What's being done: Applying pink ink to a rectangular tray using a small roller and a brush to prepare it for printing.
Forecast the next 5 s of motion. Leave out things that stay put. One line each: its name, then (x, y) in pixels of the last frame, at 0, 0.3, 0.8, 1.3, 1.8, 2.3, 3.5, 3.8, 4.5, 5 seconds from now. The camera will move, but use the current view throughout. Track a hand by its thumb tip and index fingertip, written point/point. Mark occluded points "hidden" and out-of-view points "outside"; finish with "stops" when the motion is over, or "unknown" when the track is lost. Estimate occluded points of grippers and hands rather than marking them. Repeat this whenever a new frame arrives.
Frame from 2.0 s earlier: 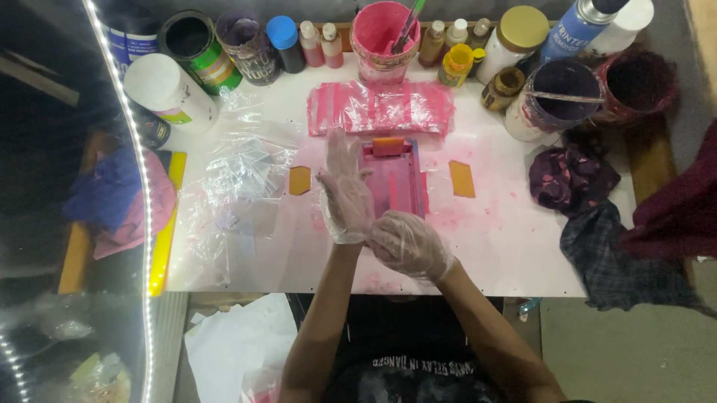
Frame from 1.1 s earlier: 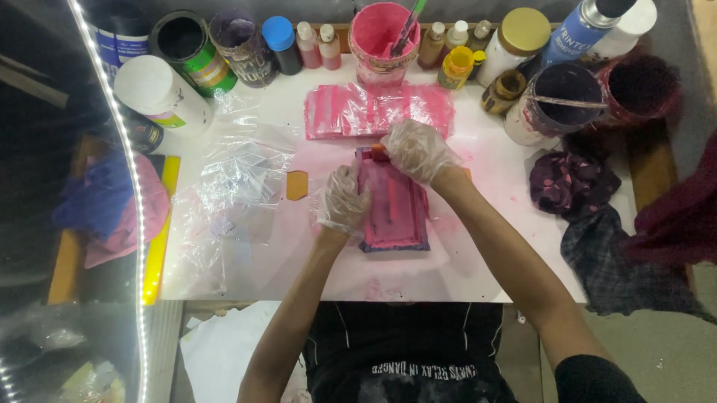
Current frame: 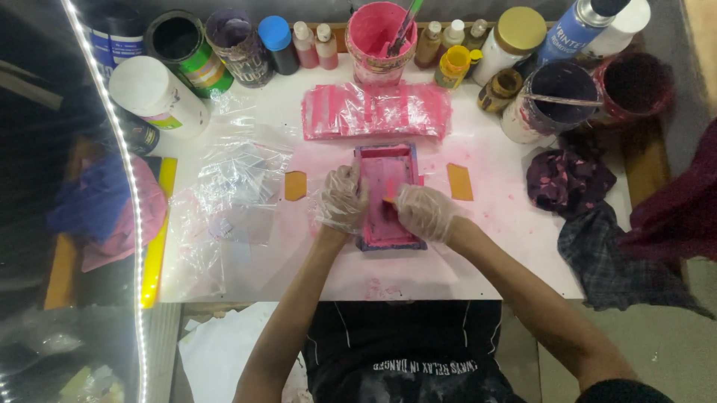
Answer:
small orange-handled squeegee: (391, 203) (397, 175) (379, 164) (391, 227) (399, 147) (386, 173) (383, 178) (390, 223) (388, 209) (385, 178)
right hand: (384, 200)/(392, 196) (399, 186)/(403, 182) (394, 168)/(392, 167) (399, 237)/(401, 227) (403, 154)/(407, 147) (397, 174)/(397, 175) (392, 178)/(394, 180) (404, 248)/(402, 229) (393, 214)/(393, 205) (393, 183)/(397, 181)

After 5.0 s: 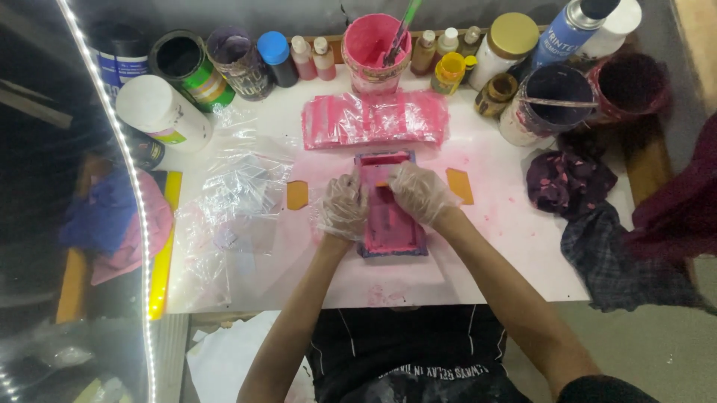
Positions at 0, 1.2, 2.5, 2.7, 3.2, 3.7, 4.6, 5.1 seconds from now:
small orange-handled squeegee: (383, 184) (385, 201) (388, 234) (393, 239) (386, 209) (384, 184) (380, 168) (387, 231)
right hand: (393, 188)/(396, 186) (396, 201)/(396, 205) (394, 234)/(400, 240) (395, 246)/(401, 241) (394, 211)/(400, 203) (396, 184)/(395, 182) (395, 172)/(394, 176) (400, 230)/(397, 235)

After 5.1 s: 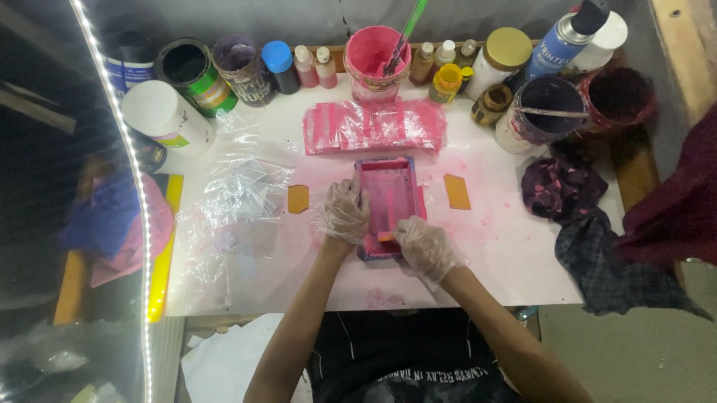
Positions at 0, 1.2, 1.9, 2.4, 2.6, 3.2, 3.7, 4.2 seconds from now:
small orange-handled squeegee: (387, 236) (387, 211) (386, 211) (379, 179) (383, 205) (387, 189) (381, 194) (386, 252)
right hand: (399, 235)/(396, 241) (398, 209)/(394, 213) (396, 211)/(397, 215) (392, 179)/(391, 180) (397, 199)/(397, 203) (387, 204)/(393, 201) (392, 190)/(393, 188) (395, 263)/(397, 249)

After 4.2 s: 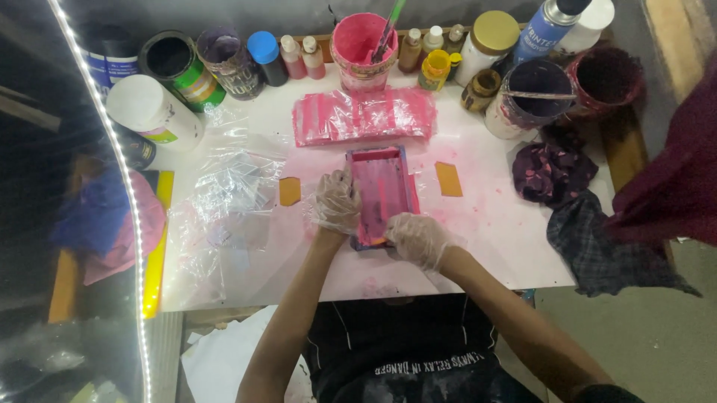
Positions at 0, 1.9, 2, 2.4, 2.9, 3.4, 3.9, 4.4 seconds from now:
pink-inked rectangular screen frame: (381, 198) (381, 199) (382, 197) (369, 197) (310, 201) (299, 204) (304, 204) (306, 204)
small orange-handled squeegee: (380, 241) (298, 146) stops
left hand: (357, 185)/(354, 170) (347, 192)/(352, 182) (353, 193)/(351, 189) (338, 178)/(333, 177) (281, 187)/(276, 183) (265, 191)/(262, 190) (270, 191)/(268, 194) (277, 188)/(273, 197)
right hand: (391, 252)/(392, 238) (439, 165)/(432, 141) (429, 161)/(425, 132) (425, 170)/(420, 145) (477, 159)/(439, 136) (438, 168)/(440, 161) (429, 178)/(434, 173) (432, 178)/(434, 179)

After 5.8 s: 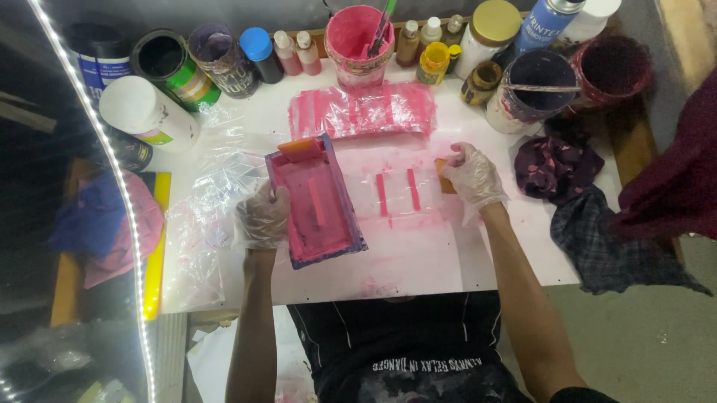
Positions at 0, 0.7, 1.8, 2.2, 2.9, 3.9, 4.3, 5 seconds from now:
pink-inked rectangular screen frame: (315, 203) (386, 187) (382, 193) (355, 198) (350, 201) stops
small orange-handled squeegee: (299, 151) (299, 151) (391, 146) (350, 157) (341, 162) (383, 145) (372, 155) (350, 162)
left hand: (286, 183)/(287, 189) (362, 165)/(352, 169) (356, 170)/(346, 164) (327, 178)/(317, 172) (330, 178)/(311, 186) (327, 179)/(316, 179) (335, 179)/(318, 174) (313, 191)/(313, 185)
right hand: (440, 174)/(450, 155) (416, 134)/(422, 121) (401, 144)/(402, 144) (356, 156)/(360, 155) (352, 159)/(355, 155) (398, 143)/(398, 139) (383, 148)/(384, 145) (364, 160)/(366, 157)

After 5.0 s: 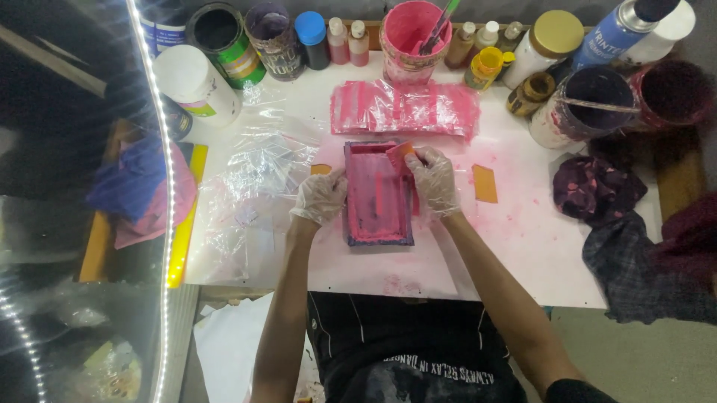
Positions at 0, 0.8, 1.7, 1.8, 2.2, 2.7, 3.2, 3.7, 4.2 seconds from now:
small orange-handled squeegee: (401, 157) (394, 158) (375, 179) (375, 194) (405, 186) (397, 200) (381, 202) (376, 159) (383, 221)
left hand: (347, 182)/(346, 176) (354, 178)/(342, 168) (363, 181)/(355, 194) (363, 182)/(355, 195) (365, 178)/(354, 190) (365, 173)/(351, 192) (362, 172)/(352, 186) (365, 178)/(356, 193) (363, 172)/(354, 192)
right hand: (404, 157)/(405, 154) (394, 157)/(397, 155) (386, 178)/(389, 185) (385, 194)/(389, 201) (397, 188)/(403, 184) (394, 205)/(397, 202) (383, 208)/(383, 203) (380, 164)/(392, 168) (386, 217)/(394, 221)

